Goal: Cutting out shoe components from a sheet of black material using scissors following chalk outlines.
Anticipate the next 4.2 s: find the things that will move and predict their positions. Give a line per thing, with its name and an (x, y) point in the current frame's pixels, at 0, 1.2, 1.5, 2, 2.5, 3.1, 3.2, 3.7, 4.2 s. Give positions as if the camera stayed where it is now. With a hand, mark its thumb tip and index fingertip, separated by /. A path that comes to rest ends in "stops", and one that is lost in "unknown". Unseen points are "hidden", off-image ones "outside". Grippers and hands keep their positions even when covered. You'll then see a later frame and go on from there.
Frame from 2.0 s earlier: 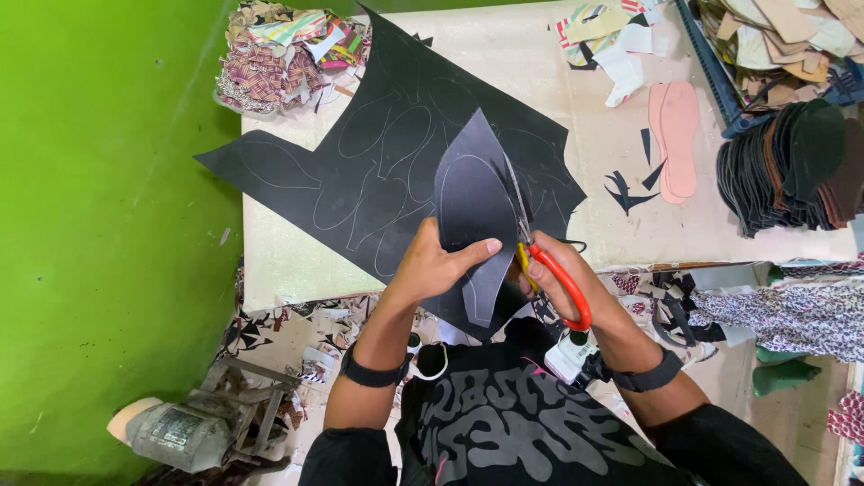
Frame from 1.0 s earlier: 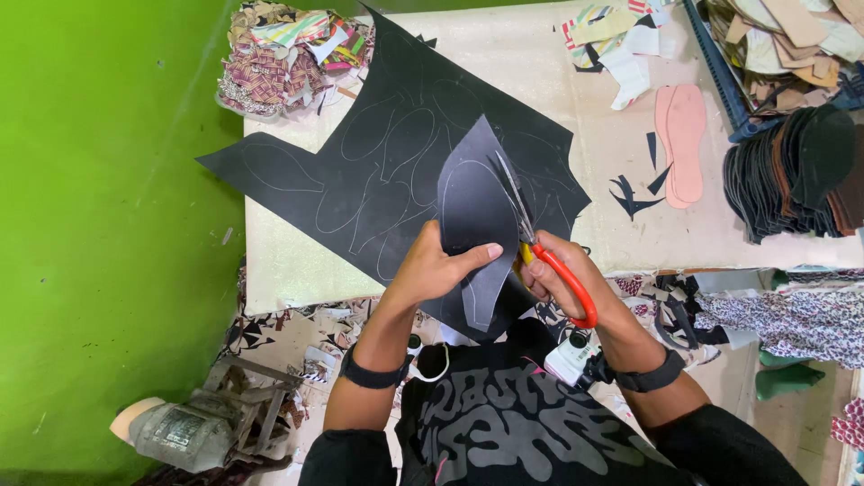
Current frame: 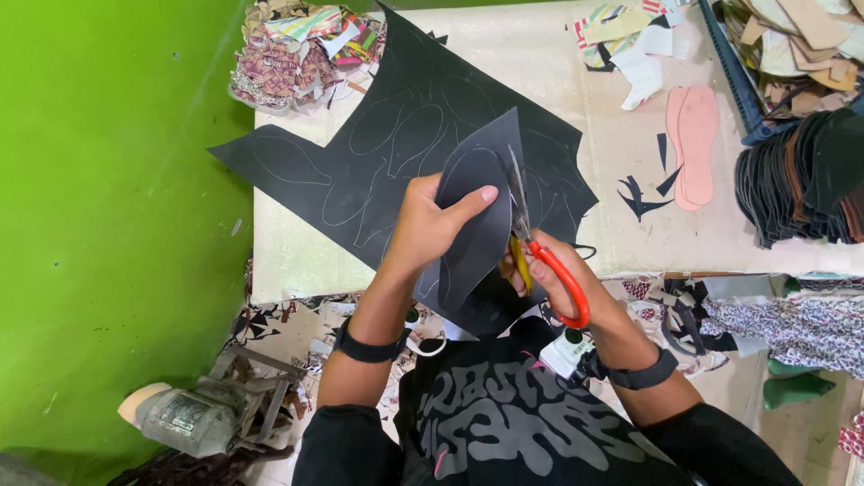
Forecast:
small black leaf-shaped shoe piece: (477, 216) (484, 228) (483, 233) (481, 240) (480, 246) (479, 253) (478, 255) (472, 263) (468, 270)
left hand: (488, 192)/(489, 192) (493, 203)/(495, 209) (495, 208)/(495, 211) (494, 214)/(494, 217) (493, 219)/(491, 226) (493, 230)/(494, 228) (495, 231)/(493, 230) (491, 237)/(488, 240) (492, 248)/(486, 248)
right hand: (537, 267)/(510, 258) (529, 264)/(517, 262) (532, 267)/(515, 258) (533, 266)/(520, 264) (530, 267)/(521, 264) (530, 270)/(524, 264) stops

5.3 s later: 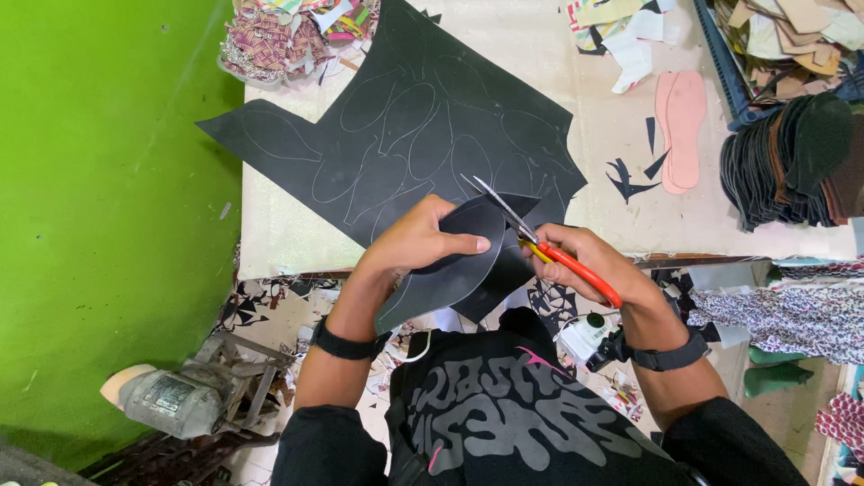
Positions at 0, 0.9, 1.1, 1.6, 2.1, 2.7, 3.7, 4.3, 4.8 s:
scissors with orange and yellow handles: (531, 236) (533, 219) (537, 209) (545, 220) (641, 218) (697, 215) stops
small black leaf-shaped shoe piece: (450, 259) (457, 215) (467, 183) (466, 166) (549, 173) (599, 183) (605, 175) (608, 166) (609, 168)
left hand: (483, 247)/(479, 241) (407, 171)/(455, 184) (370, 175)/(451, 171) (519, 174)/(518, 169) (622, 176)/(616, 186) (677, 178)/(669, 176) (679, 183)/(668, 187) (679, 188)/(664, 189) (678, 194)/(663, 191)
right hand: (540, 270)/(528, 260) (538, 242)/(519, 248) (533, 231)/(519, 232) (535, 239)/(529, 233) (660, 256)/(603, 222) (733, 250)/(656, 240) (744, 251)/(664, 236) stops

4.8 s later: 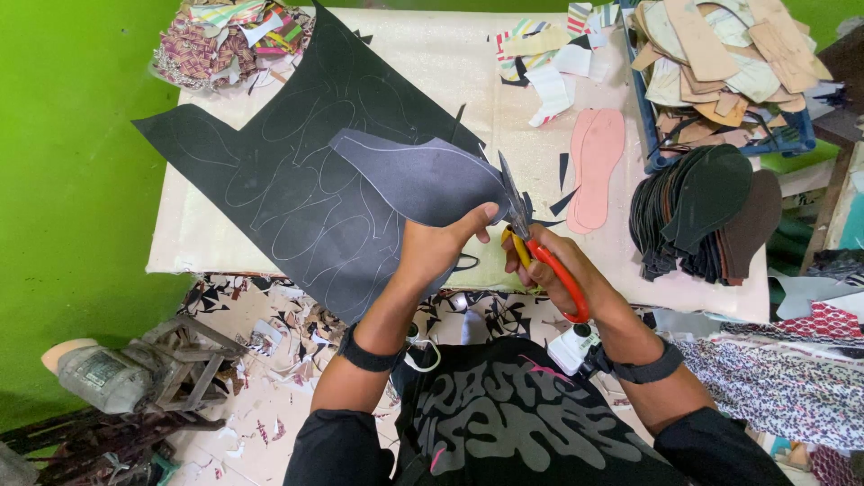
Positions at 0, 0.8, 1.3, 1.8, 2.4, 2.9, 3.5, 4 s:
small black leaf-shaped shoe piece: (427, 178) (428, 178) (431, 179) (434, 180) (436, 181) (436, 186) (440, 192) (443, 194)
left hand: (492, 208)/(484, 205) (488, 212)/(479, 215) (487, 218)/(481, 222) (489, 223)/(478, 220) (489, 228)/(482, 227) (484, 236)/(480, 231) (482, 244)/(479, 236) (485, 249)/(483, 240)
right hand: (537, 272)/(507, 249) (536, 268)/(513, 259) (538, 269)/(508, 257) (533, 269)/(509, 255) (528, 258)/(515, 265) (522, 257)/(512, 266) stops

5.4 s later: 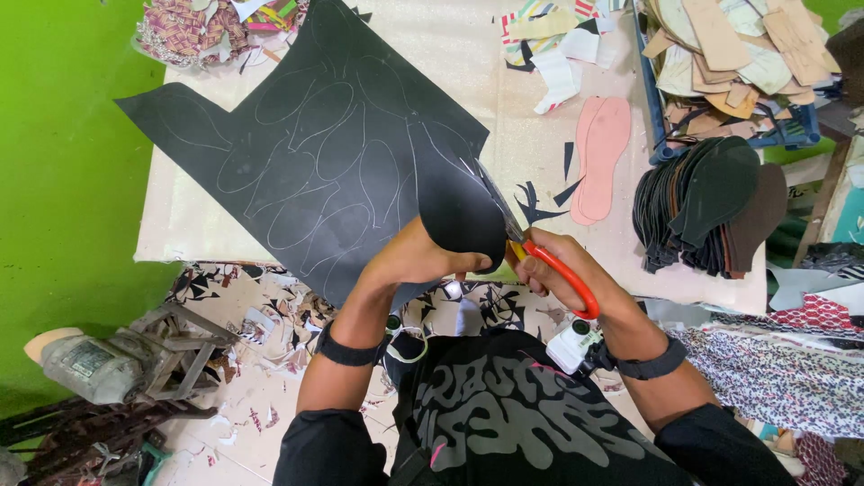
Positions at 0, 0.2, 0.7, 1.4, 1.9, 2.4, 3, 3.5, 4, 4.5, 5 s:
left hand: (488, 264)/(484, 248) (487, 261)/(483, 244) (470, 208)/(468, 204) (473, 210)/(469, 208) (474, 212)/(471, 210) (476, 212)/(474, 210) (480, 214)/(475, 213) (477, 214)/(473, 216) (476, 219)/(470, 220) (473, 222)/(468, 221) (478, 227)/(474, 224)
right hand: (518, 259)/(524, 266) (518, 260)/(524, 267) (520, 267)/(513, 263) (536, 278)/(507, 269) (540, 282)/(507, 272) (537, 285)/(506, 266) (537, 293)/(507, 255) (536, 284)/(507, 264) (530, 287)/(516, 267) stops

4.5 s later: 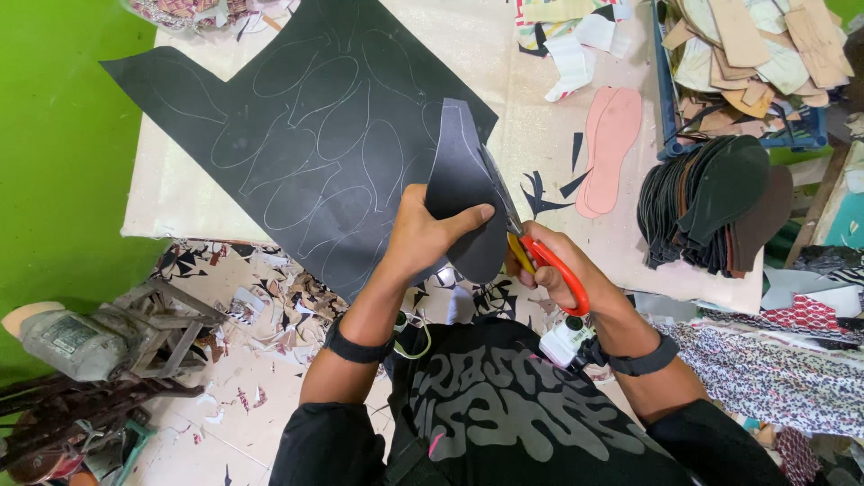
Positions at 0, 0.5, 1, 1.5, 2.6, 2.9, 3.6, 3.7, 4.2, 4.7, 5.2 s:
scissors with orange and yellow handles: (518, 231) (521, 231) (521, 230) (523, 230) (520, 230) (520, 232) (521, 240) (519, 241) (521, 248) (512, 259) (452, 238)
small black leaf-shaped shoe piece: (467, 194) (473, 201) (474, 203) (476, 205) (481, 212) (481, 214) (487, 231) (486, 233) (485, 249) (475, 259) (416, 240)
left hand: (488, 212)/(482, 210) (493, 217)/(488, 214) (494, 221)/(488, 216) (495, 224)/(489, 223) (499, 229)/(493, 227) (499, 230)/(494, 228) (486, 197)/(484, 203) (486, 197)/(484, 204) (486, 207)/(487, 217) (476, 215)/(481, 224) (414, 195)/(421, 208)
right hand: (548, 280)/(521, 258) (550, 281)/(524, 259) (543, 274)/(524, 261) (544, 274)/(526, 262) (554, 286)/(513, 253) (547, 281)/(515, 254) (545, 295)/(508, 252) (545, 291)/(515, 259) (544, 293)/(514, 271) (523, 303)/(490, 269) (454, 278)/(427, 237)

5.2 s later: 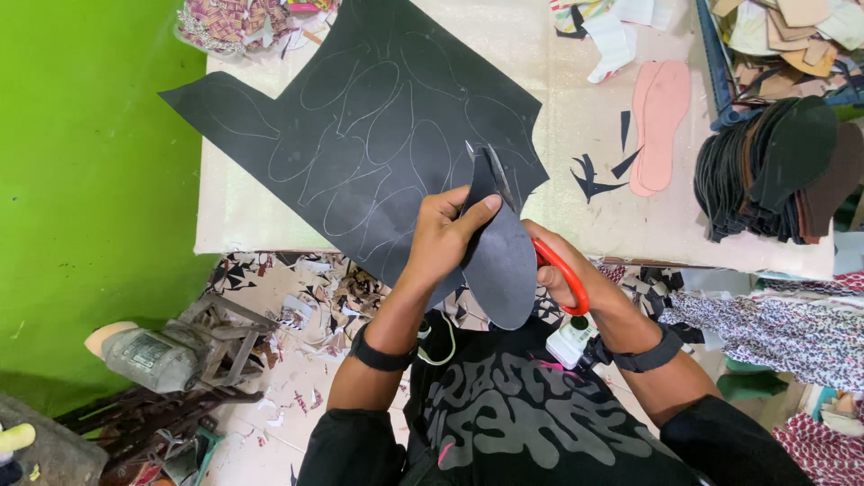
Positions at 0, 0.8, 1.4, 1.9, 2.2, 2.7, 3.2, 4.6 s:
scissors with orange and yellow handles: (532, 239) (485, 225) (486, 230) (491, 230) (479, 223) (476, 222) (489, 234) (503, 254)
small black leaf-shaped shoe piece: (498, 244) (451, 234) (442, 227) (440, 222) (436, 225) (435, 232) (441, 230) (457, 249)
left hand: (494, 200)/(500, 211) (446, 190)/(454, 204) (430, 180)/(442, 195) (425, 174)/(440, 191) (418, 171)/(423, 195) (417, 166)/(415, 193) (415, 163)/(417, 191) (430, 180)/(437, 206)
right hand: (546, 279)/(499, 238) (487, 258)/(455, 224) (463, 236)/(451, 225) (456, 236)/(450, 229) (456, 224)/(441, 214) (456, 225)/(441, 222) (451, 247)/(447, 235) (466, 247)/(457, 236)

